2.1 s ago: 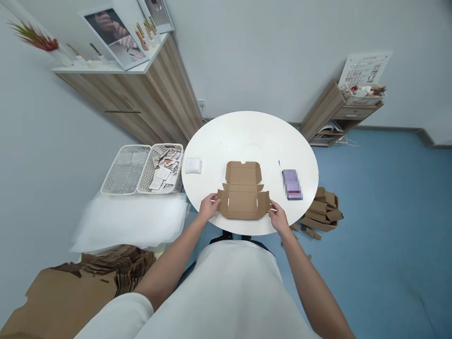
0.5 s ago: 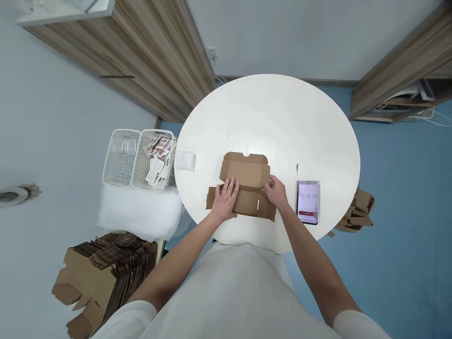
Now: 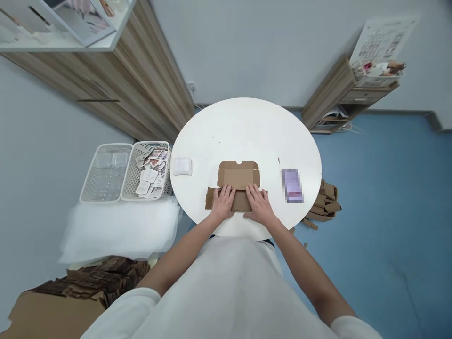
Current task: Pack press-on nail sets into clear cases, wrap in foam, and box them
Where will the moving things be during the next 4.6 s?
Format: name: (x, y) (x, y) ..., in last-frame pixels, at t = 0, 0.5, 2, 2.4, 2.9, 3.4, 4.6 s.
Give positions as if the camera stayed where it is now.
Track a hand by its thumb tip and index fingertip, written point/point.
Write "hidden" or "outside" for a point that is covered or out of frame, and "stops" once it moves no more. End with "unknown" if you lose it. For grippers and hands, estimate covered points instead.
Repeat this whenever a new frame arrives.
brown cardboard mailer box: (238, 187) (236, 192) (232, 197) (233, 202) (234, 199) (238, 196) (245, 194)
left hand: (233, 211)/(237, 189) (210, 217)/(200, 200) (215, 212)/(212, 209) (210, 213)/(211, 209) (223, 230)/(219, 198) (230, 224)/(223, 195) (243, 222)/(231, 194)
right hand: (245, 213)/(247, 188) (243, 218)/(243, 195) (235, 229)/(236, 201) (238, 238)/(235, 209) (248, 229)/(239, 204) (259, 221)/(273, 205) (263, 207)/(263, 204)

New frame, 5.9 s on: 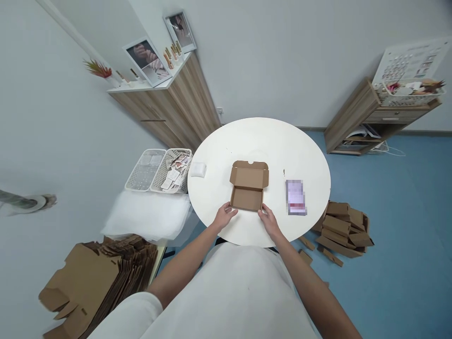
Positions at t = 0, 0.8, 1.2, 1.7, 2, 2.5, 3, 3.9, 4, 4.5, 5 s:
white foam-wrapped nail case: (198, 169) (198, 169) (198, 169) (198, 169) (197, 170) (206, 181) (241, 191) (250, 195) stops
left hand: (237, 210)/(232, 202) (236, 215)/(230, 204) (206, 201)/(204, 195) (193, 177)/(191, 174) (195, 174)/(194, 171) (201, 185)/(201, 183) (235, 196)/(235, 189) (241, 213)/(245, 198) (240, 214)/(245, 197) (242, 216)/(248, 199) (240, 212)/(237, 194)
right hand: (260, 211)/(262, 203) (260, 216)/(268, 210) (224, 214)/(225, 214) (201, 179)/(208, 176) (197, 173)/(204, 169) (210, 184)/(214, 181) (248, 197)/(249, 195) (253, 210)/(254, 201) (253, 210)/(254, 199) (256, 208)/(260, 199) (259, 206)/(265, 195)

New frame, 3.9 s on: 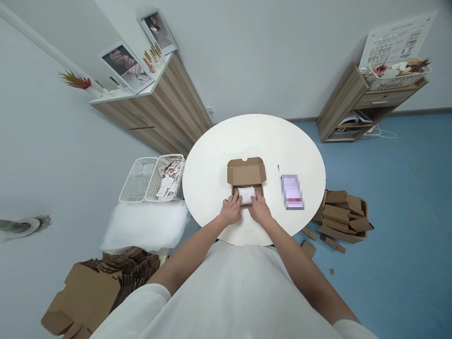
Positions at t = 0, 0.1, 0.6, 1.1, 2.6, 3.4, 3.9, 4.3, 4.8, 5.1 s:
brown cardboard mailer box: (246, 182) (246, 182) (246, 182) (246, 183) (246, 186) (247, 198) stops
left hand: (238, 214)/(242, 197) (238, 214)/(242, 197) (240, 217)/(245, 199) (238, 213)/(234, 194) (213, 176)/(230, 180) (233, 204)/(230, 199) (239, 217)/(237, 203) (238, 217)/(231, 199) (237, 218)/(230, 198) (233, 206)/(229, 193)
right hand: (251, 209)/(251, 200) (251, 210)/(251, 198) (254, 207)/(257, 197) (256, 205)/(262, 192) (268, 172)/(259, 175) (261, 204)/(262, 195) (259, 214)/(260, 202) (260, 219)/(263, 203) (255, 218)/(257, 201) (261, 206)/(261, 194)

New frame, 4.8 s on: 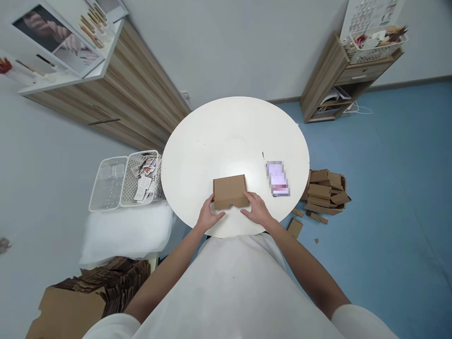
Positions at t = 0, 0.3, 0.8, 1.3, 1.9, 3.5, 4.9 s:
brown cardboard mailer box: (230, 192) (231, 193) (230, 191) (231, 191) (231, 192) (228, 216) (278, 222)
left hand: (224, 212)/(214, 193) (218, 201)/(212, 188) (219, 196)/(215, 184) (218, 195)/(216, 186) (214, 194)/(213, 188) (214, 229)/(209, 214) (266, 215)/(261, 210)
right hand: (242, 210)/(243, 192) (247, 198)/(246, 185) (248, 185)/(245, 181) (247, 184)/(245, 181) (249, 187)/(247, 184) (234, 242)/(250, 218) (292, 226)/(298, 214)

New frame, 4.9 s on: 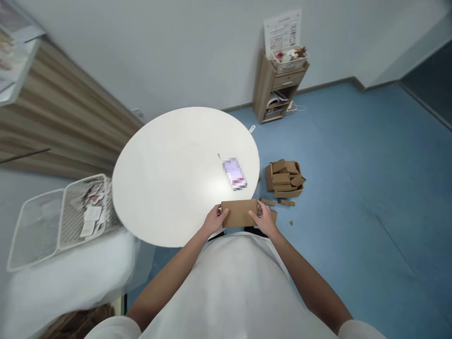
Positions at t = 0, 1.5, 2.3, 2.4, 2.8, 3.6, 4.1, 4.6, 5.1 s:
white press-on nail card: hidden hidden hidden hidden hidden hidden (77, 221) (87, 217) (76, 220)
left hand: (226, 210)/(224, 207) (226, 213)/(225, 208) (198, 218)/(198, 214) (191, 217)/(190, 213) (160, 232)/(160, 228) (81, 254)/(82, 245) (82, 237)/(82, 231) (97, 223)/(95, 217) (80, 224)/(77, 216)
right hand: (250, 212)/(255, 201) (243, 191)/(244, 180) (222, 189)/(223, 182) (214, 193)/(213, 186) (181, 205)/(180, 199) (110, 235)/(110, 228) (88, 243)/(90, 233) (98, 223)/(98, 212) (85, 225)/(93, 213)

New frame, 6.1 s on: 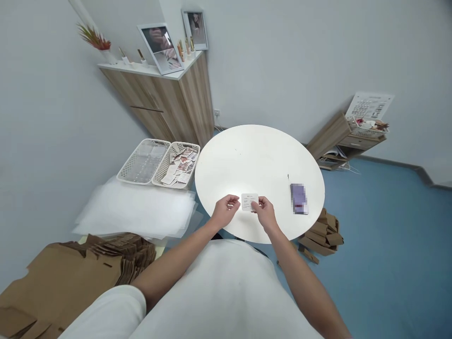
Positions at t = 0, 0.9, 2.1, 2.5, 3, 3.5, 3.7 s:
white press-on nail card: (250, 202) (264, 218) (239, 207) (215, 196) (208, 190) (207, 188) (207, 185)
left hand: (240, 204)/(239, 200) (258, 210)/(259, 209) (237, 217)/(232, 201) (213, 204)/(211, 191) (206, 198)/(205, 187) (203, 204)/(204, 193) (203, 200)/(204, 188)
right hand: (252, 203)/(253, 203) (272, 219)/(271, 216) (243, 217)/(247, 199) (220, 204)/(222, 189) (212, 197)/(213, 185) (208, 205)/(208, 195) (207, 201)/(207, 191)

